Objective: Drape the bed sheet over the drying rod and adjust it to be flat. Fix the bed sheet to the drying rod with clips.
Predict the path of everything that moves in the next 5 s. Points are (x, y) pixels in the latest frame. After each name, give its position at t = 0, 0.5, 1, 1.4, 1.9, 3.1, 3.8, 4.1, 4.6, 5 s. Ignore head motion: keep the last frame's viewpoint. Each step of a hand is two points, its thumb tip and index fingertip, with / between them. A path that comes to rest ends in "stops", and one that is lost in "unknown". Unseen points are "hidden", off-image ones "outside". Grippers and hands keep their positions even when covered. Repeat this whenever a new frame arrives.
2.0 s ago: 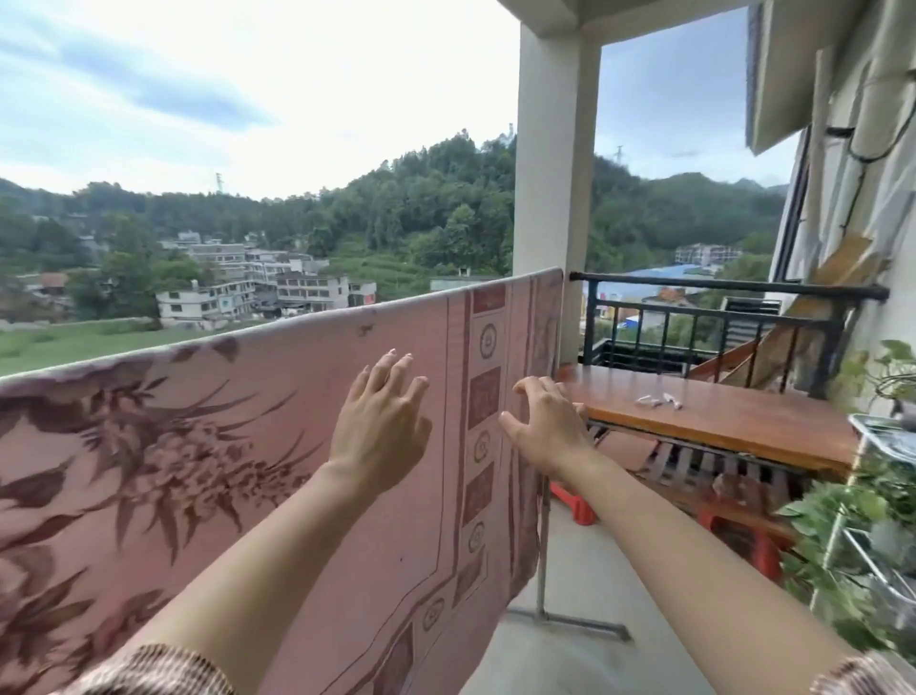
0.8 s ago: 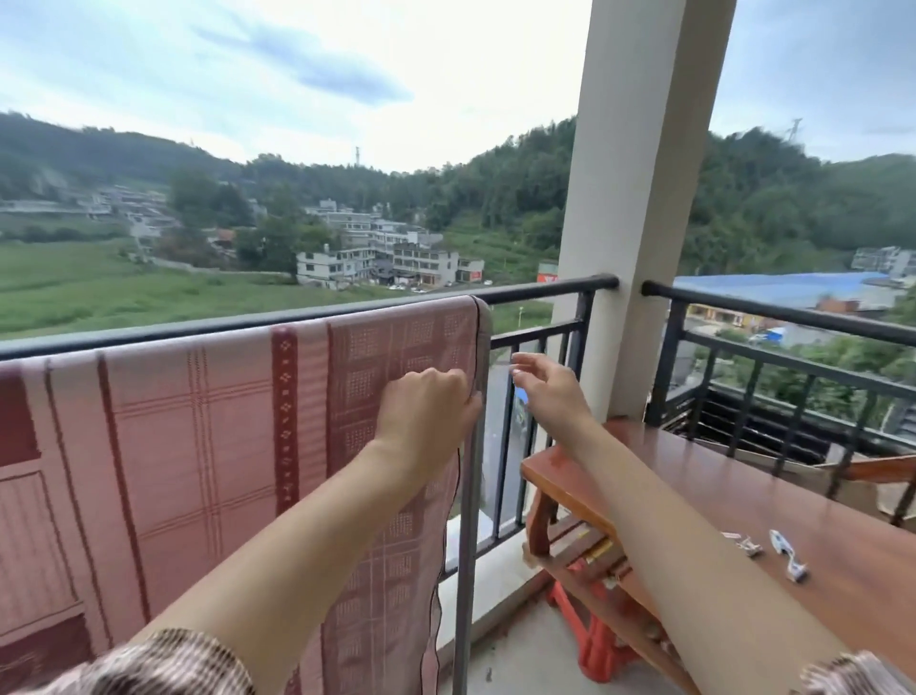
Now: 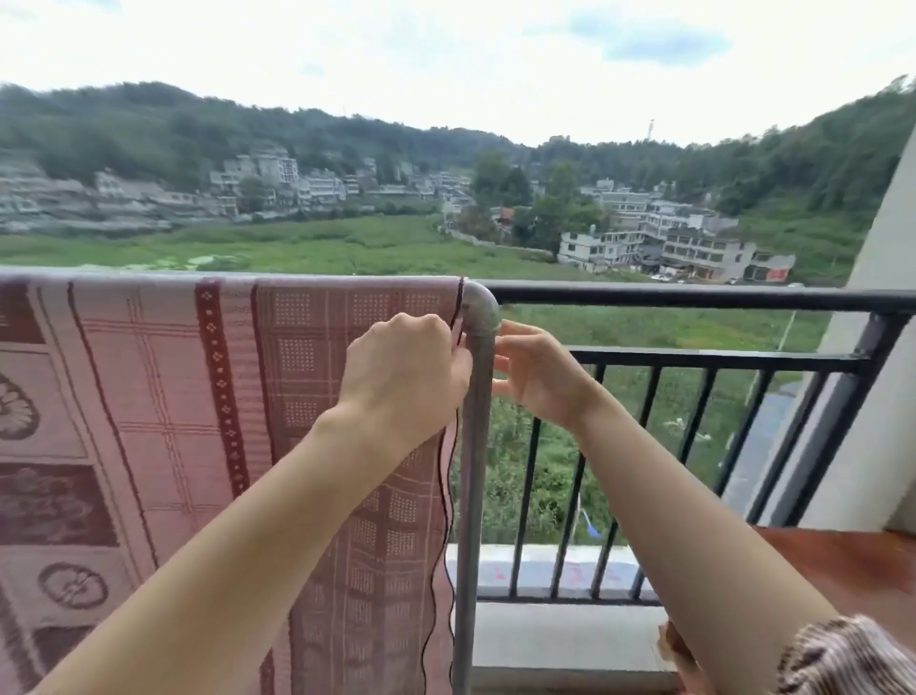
pink floral bed sheet: (229, 459) (177, 498) (198, 513) (244, 511) (233, 517) (529, 658) stops
white plastic clip: outside outside outside outside outside outside outside outside outside (765, 615)
left hand: (465, 331)/(437, 368) (469, 330)/(445, 372) (510, 355)/(486, 397) (562, 394)/(534, 432) (557, 390)/(541, 429) outside outside outside (887, 651)/outside (745, 593)/(742, 616)
right hand: (479, 350)/(466, 345) (457, 364)/(454, 364) (494, 321)/(500, 332) (533, 303)/(537, 314) (512, 375)/(505, 383) outside outside outside outside (765, 619)/(761, 629)

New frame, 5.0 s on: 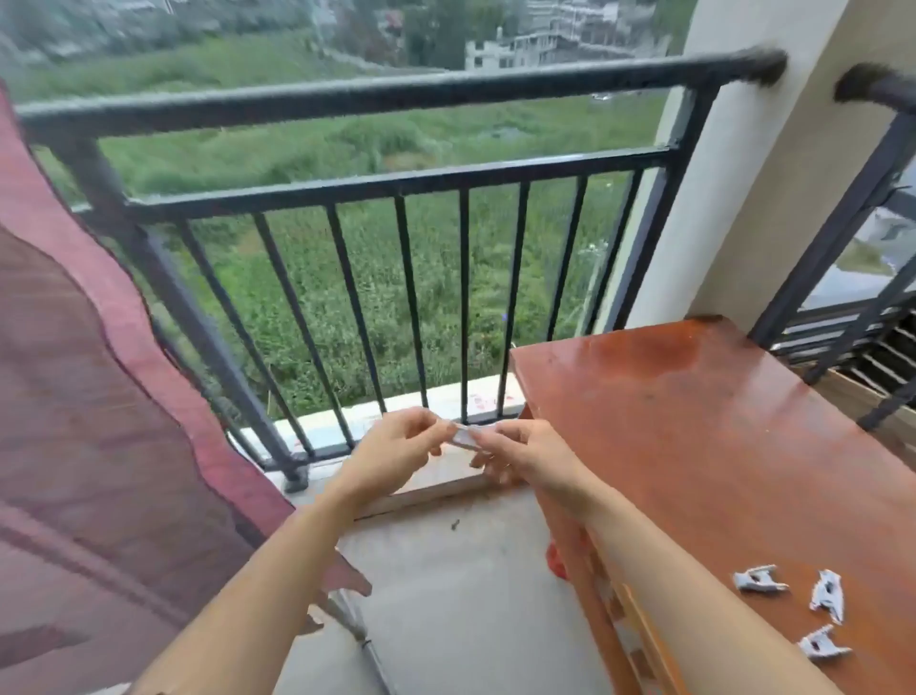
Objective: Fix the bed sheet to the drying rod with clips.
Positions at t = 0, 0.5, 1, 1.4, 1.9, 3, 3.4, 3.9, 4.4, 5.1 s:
pink floral bed sheet: (114, 459) (114, 459) outside outside outside (302, 590) stops
white plastic clip: (467, 437) (296, 367) (229, 332) (186, 314) (144, 326) hidden hidden hidden hidden (146, 321)
white plastic clip: (759, 580) (759, 580) (759, 580) (759, 580) (759, 580) (759, 580) (756, 582) (746, 578) (630, 537) (368, 512)
left hand: (455, 420)/(451, 442) (174, 386)/(199, 346) (4, 242)/(97, 241) (33, 226)/(66, 267) (40, 230)/(67, 268) (638, 539)/(636, 521) (698, 571)/(674, 529) (695, 580)/(672, 535) (614, 505)/(612, 532) (338, 510)/(342, 502)
right hand: (466, 440)/(465, 450) (302, 376)/(319, 392) (226, 345)/(264, 354) (172, 327)/(224, 334) (121, 336)/(176, 339) (704, 560)/(705, 555) (794, 597)/(773, 553) (763, 580)/(763, 571) (648, 550)/(645, 529) (382, 511)/(393, 525)

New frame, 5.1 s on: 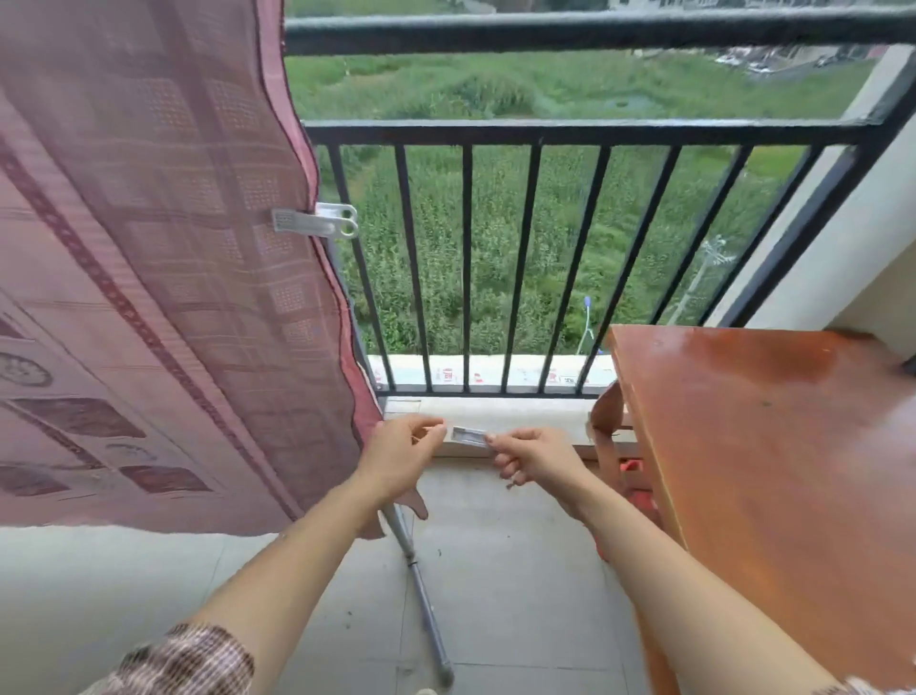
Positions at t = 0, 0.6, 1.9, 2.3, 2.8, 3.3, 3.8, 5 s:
pink floral bed sheet: (165, 287) (170, 267) (176, 263) (187, 257) (375, 482) stops
white plastic clip: (469, 437) (415, 421) (381, 420) (388, 424) hidden hidden hidden hidden
white plastic clip: outside outside outside outside outside outside (878, 669) outside
left hand: (443, 428)/(446, 424) (318, 404)/(322, 403) (354, 378)/(360, 391) (406, 389)/(404, 391) (663, 515)/(665, 502) (810, 631)/(783, 582) (782, 614)/(769, 572) outside
right hand: (484, 439)/(491, 454) (417, 431)/(431, 442) (380, 428)/(394, 430) (421, 442)/(439, 419) (715, 572)/(720, 567) outside (877, 693)/(896, 691) outside

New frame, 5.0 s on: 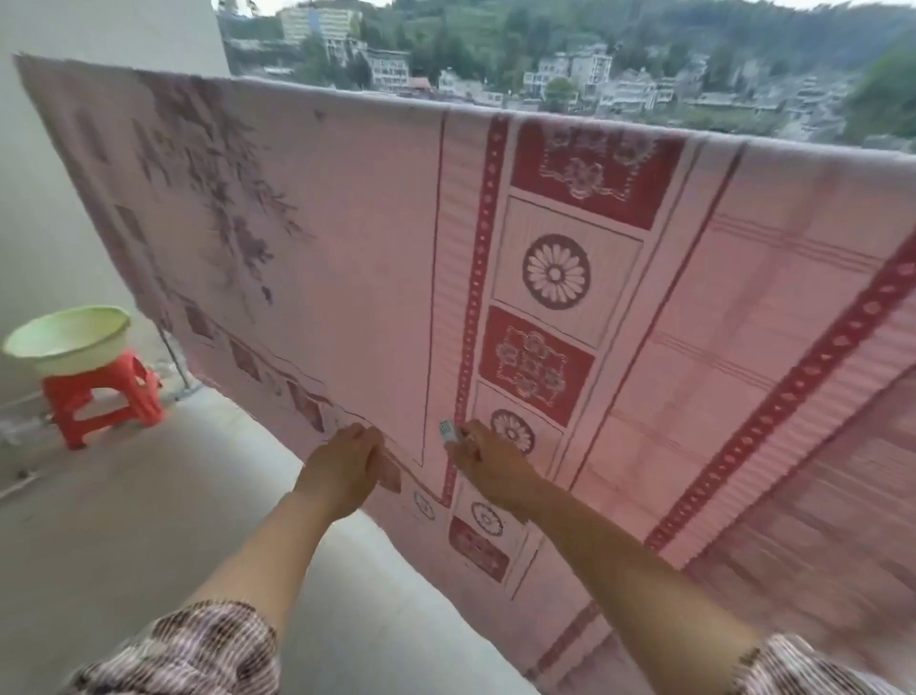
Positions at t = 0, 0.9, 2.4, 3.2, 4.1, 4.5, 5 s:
pink floral bed sheet: (458, 315) (458, 315) (114, 140) (117, 147) (95, 149) (94, 149) (74, 138)
white plastic clip: (451, 433) (92, 206) (31, 158) (51, 163) (62, 170) stops
left hand: (377, 445)/(378, 446) (71, 236)/(80, 246) (43, 171)/(51, 175) (73, 179)/(75, 181) (84, 187)/(93, 190) stops
right hand: (448, 439)/(454, 435) (101, 215)/(110, 217) (84, 174)/(81, 174) (82, 187)/(83, 192) (80, 160)/(97, 166) (89, 162)/(107, 166) (78, 151)/(79, 150)

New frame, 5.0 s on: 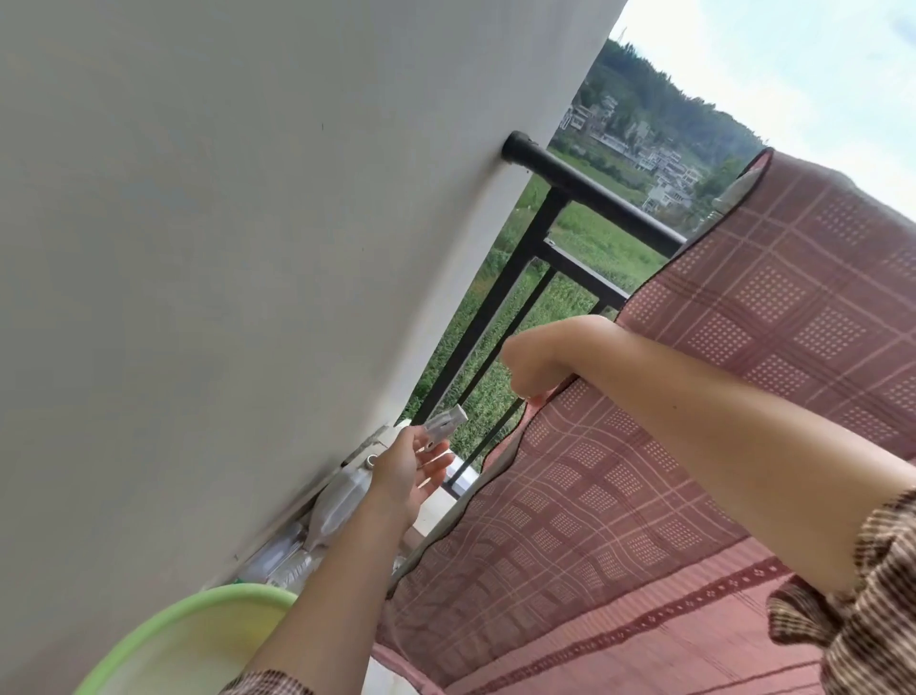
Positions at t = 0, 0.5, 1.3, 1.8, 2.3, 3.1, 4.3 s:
pink floral bed sheet: (687, 459) (728, 488) (714, 482) (691, 474) (697, 474) (709, 470) outside
white plastic clip: (444, 424) (466, 437) (432, 420) (471, 411) (479, 412) (503, 406) (625, 497)
left hand: (426, 430)/(439, 436) (446, 441)/(459, 446) (408, 423)/(420, 425) (440, 419)/(448, 415) (448, 413)/(455, 400) (481, 398)/(485, 385) outside/(771, 678)
right hand: (528, 392)/(541, 399) (544, 489)/(556, 439) (536, 385)/(523, 403) (528, 408)/(524, 379) (516, 412)/(512, 374) (525, 414)/(508, 372) outside

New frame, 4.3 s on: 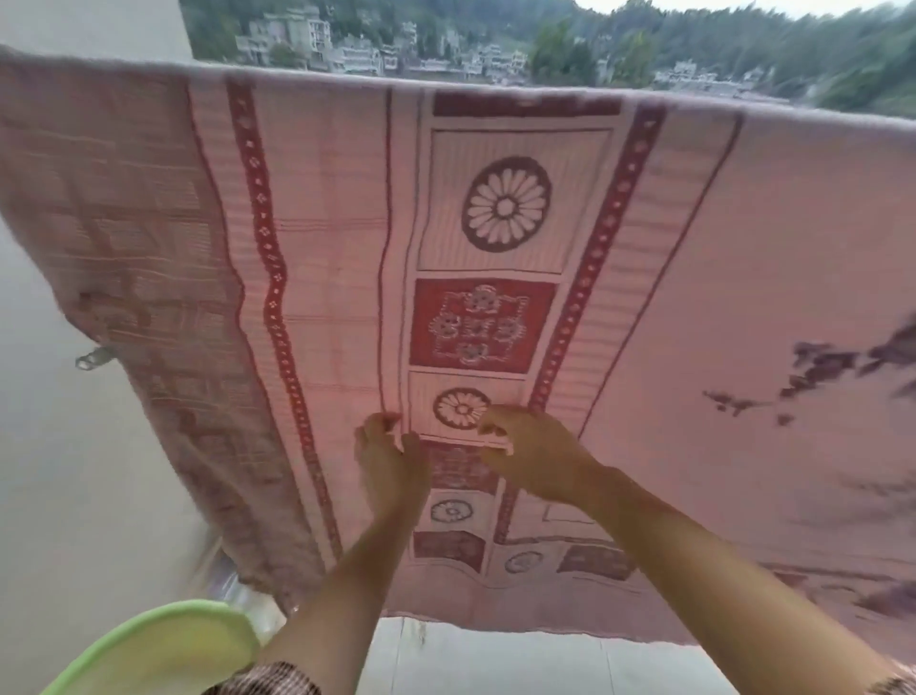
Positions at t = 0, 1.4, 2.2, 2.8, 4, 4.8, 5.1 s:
left hand: (403, 437)/(394, 417) outside outside outside outside outside outside
right hand: (478, 445)/(474, 426) outside outside outside outside outside outside

